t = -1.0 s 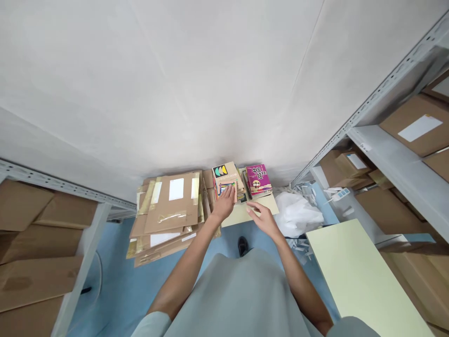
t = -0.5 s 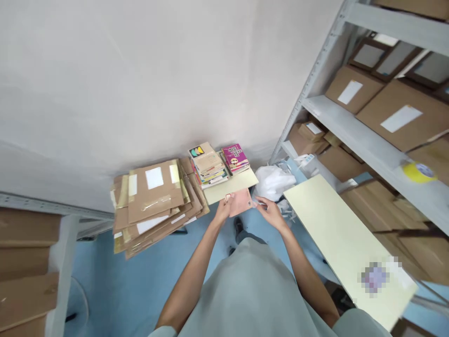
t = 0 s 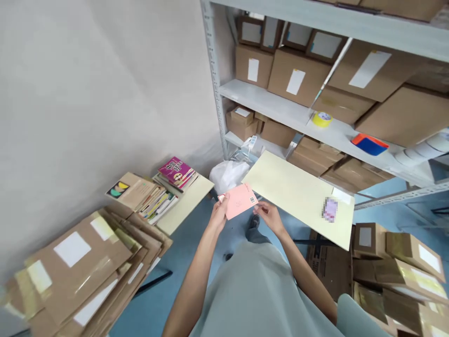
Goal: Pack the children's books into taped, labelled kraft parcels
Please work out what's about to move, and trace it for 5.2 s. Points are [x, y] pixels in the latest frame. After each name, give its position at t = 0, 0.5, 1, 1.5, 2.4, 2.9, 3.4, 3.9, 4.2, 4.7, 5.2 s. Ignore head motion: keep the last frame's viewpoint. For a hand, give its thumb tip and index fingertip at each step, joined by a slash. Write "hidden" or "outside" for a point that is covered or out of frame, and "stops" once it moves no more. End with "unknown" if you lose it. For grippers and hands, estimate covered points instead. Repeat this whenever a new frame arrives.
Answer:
small pink children's book: [239, 200] [285, 178] [291, 169] [289, 156] [297, 157] [295, 158] [298, 164] stops
left hand: [230, 192]/[234, 195] [290, 170]/[289, 172] [292, 152]/[291, 155] [297, 141]/[294, 146] [304, 143]/[297, 146] [304, 147]/[300, 148] [306, 161]/[306, 156] [300, 152]/[297, 152] [300, 149]/[298, 150] stops
right hand: [255, 205]/[254, 206] [301, 171]/[290, 181] [307, 167]/[307, 173] [307, 153]/[302, 163] [316, 152]/[311, 160] [310, 153]/[306, 154] [312, 155]/[305, 158] [320, 152]/[312, 155] [319, 152]/[316, 155] [317, 151]/[313, 154] [316, 154]/[310, 157]

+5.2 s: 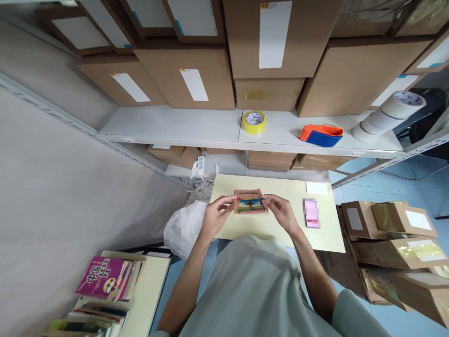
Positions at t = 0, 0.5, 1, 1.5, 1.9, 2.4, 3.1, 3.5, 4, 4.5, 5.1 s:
small pink children's book: [250, 201] [249, 203] [259, 203] [245, 215] [233, 206] [227, 188] stops
white foam wrapping sheet: hidden hidden hidden hidden hidden hidden [166, 214] [169, 216] [210, 220] [242, 220] [267, 212]
left hand: [237, 203]/[237, 200] [241, 201]/[239, 206] [258, 211]/[263, 211] [239, 210]/[238, 209] [220, 210]/[222, 202] [199, 214]/[196, 206] [165, 222]/[167, 223] [178, 234]/[181, 224] [198, 211]/[201, 213] [227, 203]/[227, 212] [250, 214]/[248, 215]
right hand: [264, 201]/[260, 200] [264, 201]/[263, 212] [258, 203]/[258, 204] [251, 211]/[253, 212] [236, 205]/[239, 204] [226, 209]/[232, 208] [188, 219]/[194, 218] [176, 211]/[182, 216] [222, 214]/[225, 220] [262, 218]/[262, 226] [282, 200]/[285, 206]

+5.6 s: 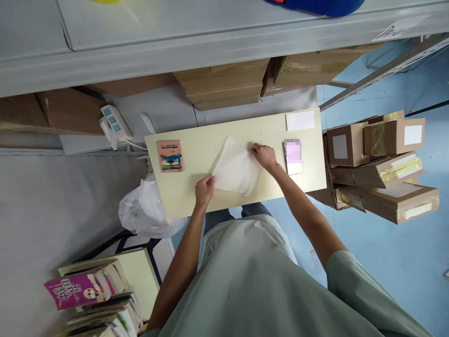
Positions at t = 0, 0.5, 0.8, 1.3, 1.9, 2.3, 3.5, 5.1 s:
small pink children's book: [170, 156] [170, 156] [170, 156] [170, 156] [170, 156] [170, 156] [171, 157] [241, 166]
left hand: [214, 177]/[215, 183] [211, 146]/[211, 148] [221, 155]/[212, 143] [236, 173]/[225, 157] [232, 181]/[222, 165] [229, 190]/[220, 174] [176, 161]/[165, 166] [218, 176]/[212, 178]
right hand: [250, 149]/[253, 152] [258, 172]/[258, 174] [251, 165]/[256, 160] [227, 163]/[228, 146] [228, 163]/[228, 146] unknown

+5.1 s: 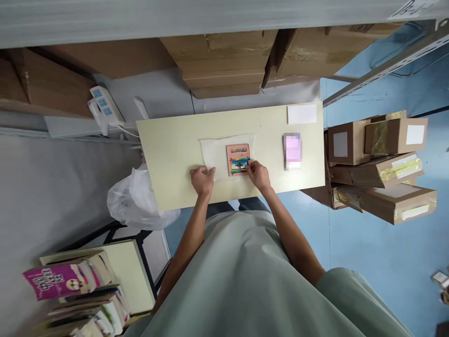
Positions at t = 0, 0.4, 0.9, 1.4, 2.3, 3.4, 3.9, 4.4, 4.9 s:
small pink children's book: [239, 159] [241, 157] [241, 157] [242, 156] [216, 158] [164, 159] [168, 163] stops
white foam wrapping sheet: [224, 158] [236, 152] [242, 151] [241, 152] [215, 155] [160, 156] [149, 167] stops
left hand: [213, 168]/[207, 170] [235, 167]/[232, 169] [252, 167]/[253, 170] unknown
right hand: [247, 166]/[248, 168] [248, 166]/[249, 169] [258, 163]/[255, 167] [250, 160]/[250, 155] [227, 160]/[224, 158] [177, 158]/[176, 157] [158, 206]/[164, 197] [120, 324]/[130, 301] outside

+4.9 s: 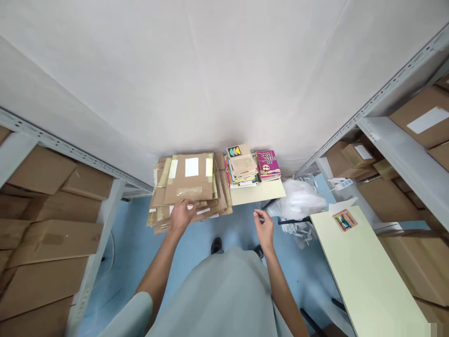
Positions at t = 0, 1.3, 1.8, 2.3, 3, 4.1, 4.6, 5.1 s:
kraft cardboard box with white labels: [190, 178] [170, 160] [262, 178] [387, 267] [388, 284] [422, 285] [421, 296] [441, 303]
left hand: [197, 204]/[195, 203] [146, 175]/[150, 171] [245, 181]/[239, 176] [389, 251]/[364, 237] [373, 255]/[366, 249] [407, 261]/[387, 252] [415, 273]/[392, 258] [417, 280]/[423, 267]
right hand: [256, 213]/[254, 212] [226, 211]/[226, 212] [318, 225]/[316, 218] outside/[435, 324] [417, 332]/[408, 325] outside/[445, 313] outside/[443, 323] outside

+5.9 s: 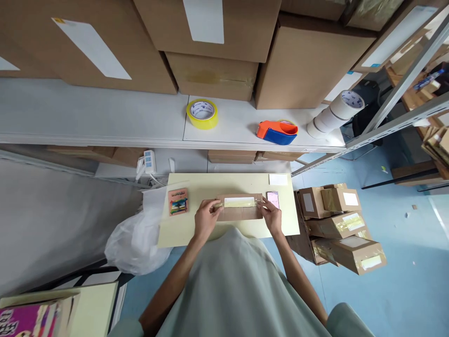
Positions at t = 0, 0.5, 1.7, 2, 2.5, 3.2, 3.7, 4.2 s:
orange and blue tape dispenser: [277, 132] [277, 132] [277, 132] [277, 132] [277, 132] [261, 147] [238, 184] [227, 198]
left hand: [222, 206]/[221, 202] [221, 201]/[218, 197] [222, 198]/[221, 196] [222, 197]/[220, 196] [225, 179]/[225, 174] [215, 173]/[217, 167] [211, 205]/[208, 196] [200, 216]/[195, 209]
right hand: [259, 205]/[256, 203] [253, 203]/[251, 201] [260, 197]/[258, 195] [260, 198]/[258, 197] [273, 166]/[274, 160] [256, 156]/[264, 146] [240, 194]/[242, 185] [231, 207]/[232, 197]

